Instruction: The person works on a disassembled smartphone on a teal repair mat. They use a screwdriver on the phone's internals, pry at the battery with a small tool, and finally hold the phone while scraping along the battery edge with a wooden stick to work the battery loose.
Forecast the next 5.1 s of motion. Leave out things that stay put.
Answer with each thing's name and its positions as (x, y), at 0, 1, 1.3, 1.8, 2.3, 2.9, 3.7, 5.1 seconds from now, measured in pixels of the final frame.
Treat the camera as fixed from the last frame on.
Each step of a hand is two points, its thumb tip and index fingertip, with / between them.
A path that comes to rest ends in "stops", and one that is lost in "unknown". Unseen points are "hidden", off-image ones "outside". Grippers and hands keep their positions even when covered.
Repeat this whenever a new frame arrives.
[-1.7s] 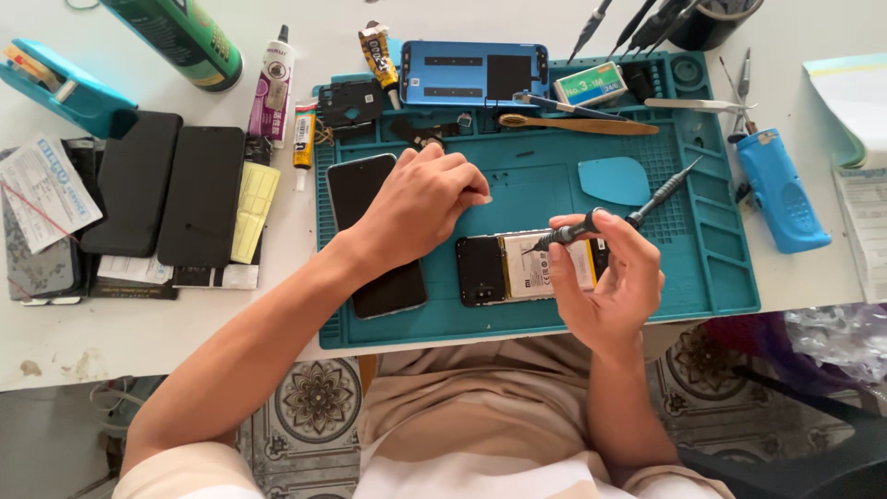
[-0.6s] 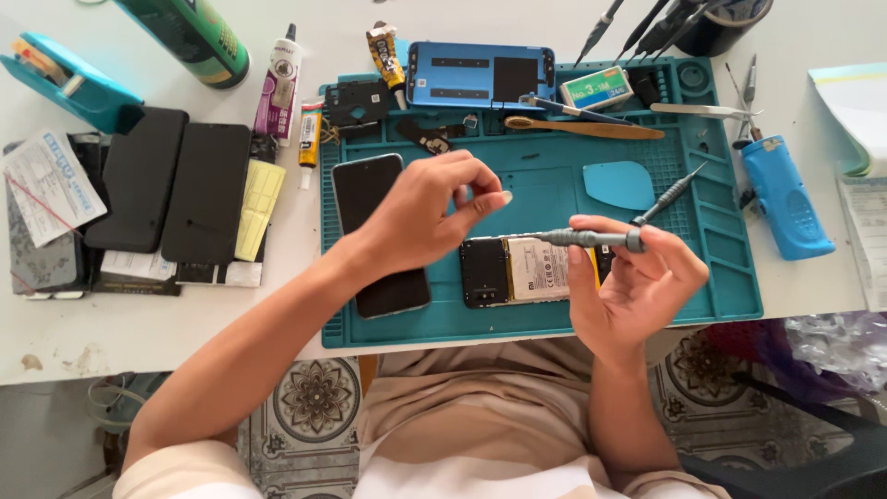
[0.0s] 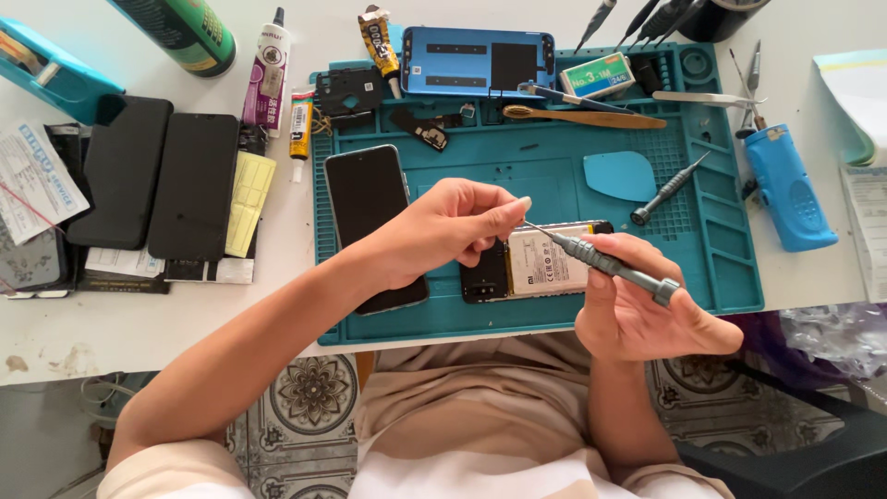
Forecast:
gray precision screwdriver: (604, 262) (589, 250) (563, 248) (545, 259) (538, 261) (546, 244) (531, 252) (559, 246)
left hand: (520, 207)/(507, 240) (506, 186)/(508, 198) (499, 169)/(493, 167) (510, 186)/(495, 187) (510, 189)/(495, 190) (511, 190)/(496, 190) (492, 186)/(483, 181) (501, 208)/(504, 204)
right hand: (601, 265)/(686, 289) (575, 254)/(652, 261) (550, 255)/(600, 237) (534, 271)/(569, 242) (528, 272)/(561, 246) (542, 255)/(580, 228) (528, 263)/(549, 240) (552, 254)/(615, 237)

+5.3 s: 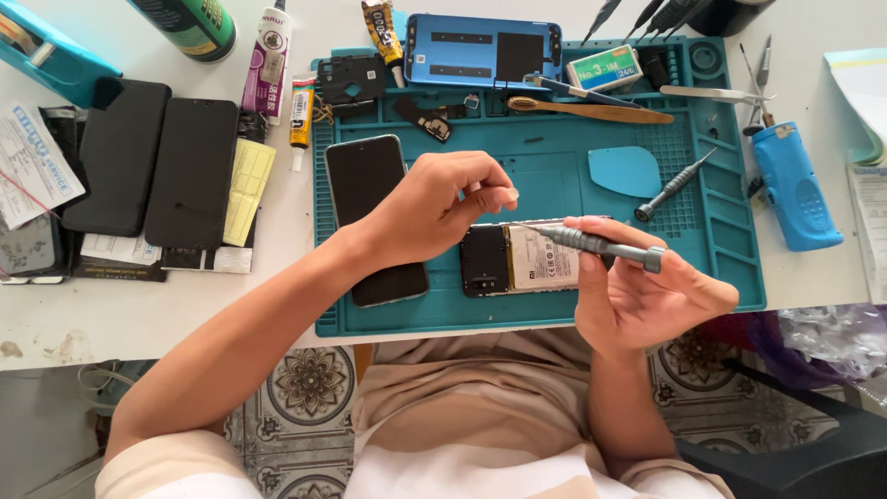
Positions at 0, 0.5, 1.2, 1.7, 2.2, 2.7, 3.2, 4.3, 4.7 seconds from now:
gray precision screwdriver: (597, 245) (591, 236) (610, 236) (666, 203) (655, 204) (656, 205) (646, 201) stops
left hand: (508, 198)/(505, 197) (513, 205)/(507, 209) (513, 199)/(522, 201) (540, 339)/(584, 263) (552, 334)/(591, 250) (556, 341)/(590, 252) (557, 337)/(591, 252) (481, 184)/(476, 170) (491, 177)/(484, 171)
right hand: (583, 246)/(666, 255) (581, 239)/(664, 253) (605, 238)/(687, 253) (654, 212)/(722, 207) (643, 208)/(698, 190) (645, 209)/(702, 191) (634, 206)/(683, 187) (637, 221)/(683, 177) (642, 220)/(685, 184)

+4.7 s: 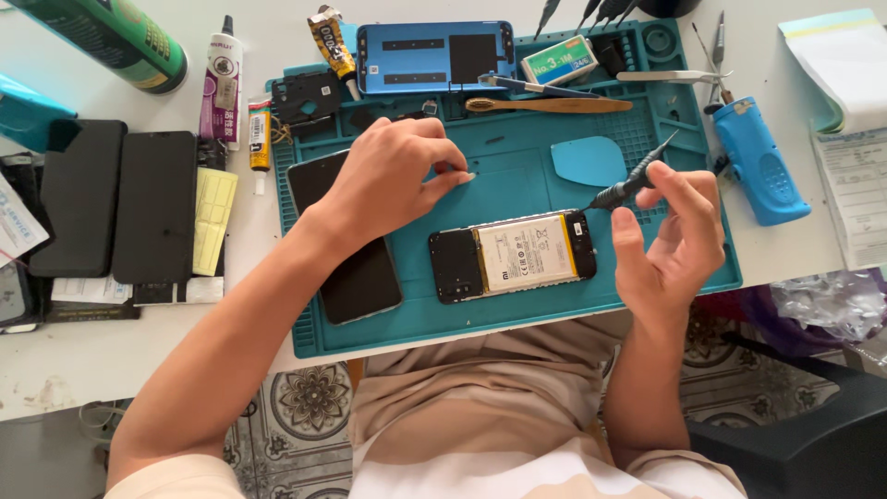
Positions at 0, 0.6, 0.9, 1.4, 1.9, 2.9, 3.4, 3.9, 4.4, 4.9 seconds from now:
gray precision screwdriver: (619, 193) (623, 191) (625, 190) (623, 191) (625, 191) (608, 232) (604, 232) (603, 232) (614, 230) (644, 262)
left hand: (465, 180)/(457, 174) (475, 156)/(468, 157) (502, 184)/(499, 176) (536, 219)/(536, 210) (533, 213)/(552, 202) (530, 207)/(546, 198) (529, 208)/(545, 200) (521, 215)/(544, 204) (525, 210)/(540, 194) (516, 219)/(525, 211)
right hand: (617, 208)/(654, 169) (615, 200)/(652, 168) (610, 203)/(651, 168) (603, 206)/(646, 171) (609, 202)/(651, 177) (608, 240)/(688, 233) (604, 239)/(686, 230) (602, 237)/(683, 229) (614, 240)/(691, 234) (631, 268)/(691, 245)

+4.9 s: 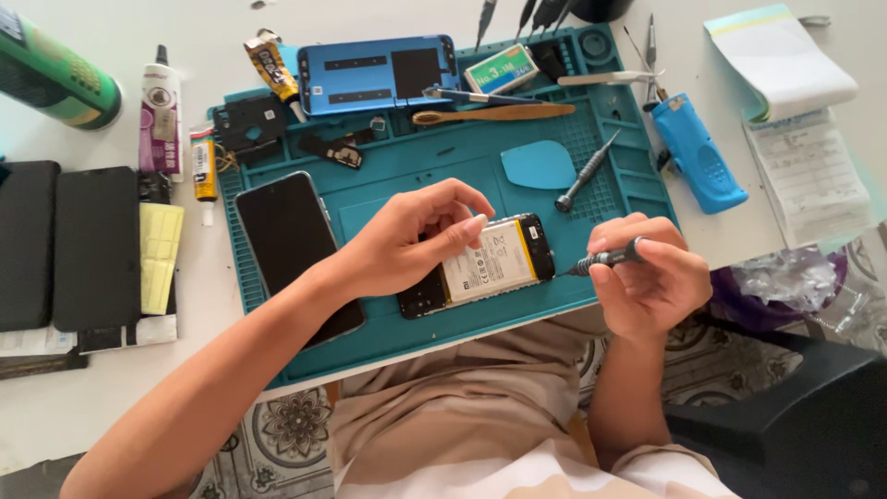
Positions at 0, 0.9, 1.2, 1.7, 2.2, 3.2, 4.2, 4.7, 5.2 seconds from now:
gray precision screwdriver: (604, 259) (588, 269) (591, 273) (597, 270) (598, 266) (587, 263) stops
left hand: (478, 228)/(487, 219) (481, 234)/(488, 224) (448, 189)/(453, 172) (398, 147)/(389, 132) (414, 189)/(409, 172) (426, 193)/(418, 186) (421, 193)/(417, 190) (402, 186)/(407, 185) (467, 218)/(447, 244)
right hand: (593, 266)/(646, 240) (571, 273)/(617, 254) (574, 280)/(619, 262) (579, 278)/(625, 255) (586, 275)/(632, 248) (583, 292)/(616, 249) (583, 289)/(611, 241) (592, 285)/(619, 234) (577, 273)/(612, 241)

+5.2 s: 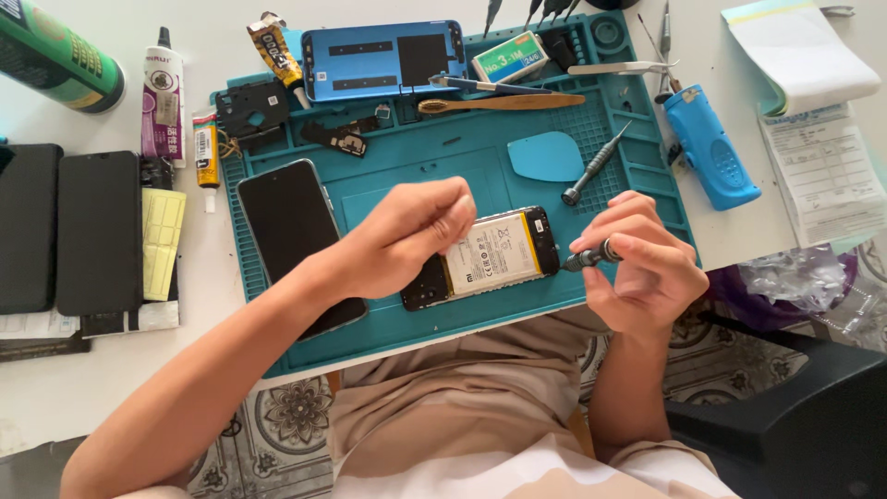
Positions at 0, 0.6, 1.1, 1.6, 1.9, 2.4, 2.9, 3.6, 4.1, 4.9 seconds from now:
gray precision screwdriver: (590, 256) (572, 265) (556, 258) (557, 255) (561, 253) (563, 252) (559, 253) (473, 268) (469, 269) (458, 269)
left hand: (471, 210)/(450, 235) (480, 206)/(458, 239) (482, 211)/(466, 239) (484, 214)/(469, 238) (487, 211)/(472, 239) (490, 212)/(470, 240) (487, 214)/(467, 241) (324, 96)/(376, 148) (336, 93)/(383, 145) (341, 98)/(392, 148)
right hand: (581, 267)/(618, 236) (581, 275)/(655, 276) (567, 272)/(636, 278) (568, 267)/(635, 277) (572, 260)/(643, 267) (584, 257)/(646, 264) (580, 261)/(641, 266) (483, 271)/(500, 256) (475, 271)/(491, 257) (464, 269)/(473, 256)

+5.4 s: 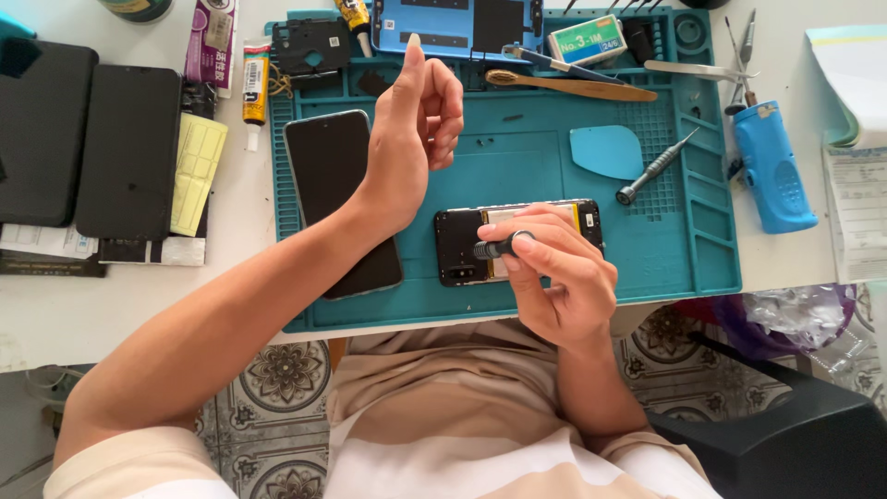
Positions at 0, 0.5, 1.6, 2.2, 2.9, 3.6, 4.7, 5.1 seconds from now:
gray precision screwdriver: (500, 247) (478, 252) (488, 256) (465, 258) (498, 255) (595, 220) (638, 261) (633, 253)
left hand: (405, 55)/(444, 117) (406, 50)/(446, 117) (469, 141)/(467, 131) (465, 149)/(459, 142) (490, 160)/(488, 150) (514, 174)/(505, 200) (512, 168)/(519, 197) (507, 161)/(520, 199)
right hand: (505, 247)/(526, 236) (471, 265)/(488, 242) (481, 271)/(499, 253) (456, 281)/(461, 262) (477, 262)/(534, 242) (585, 222)/(675, 241) (614, 257)/(685, 250) (607, 247)/(667, 237)

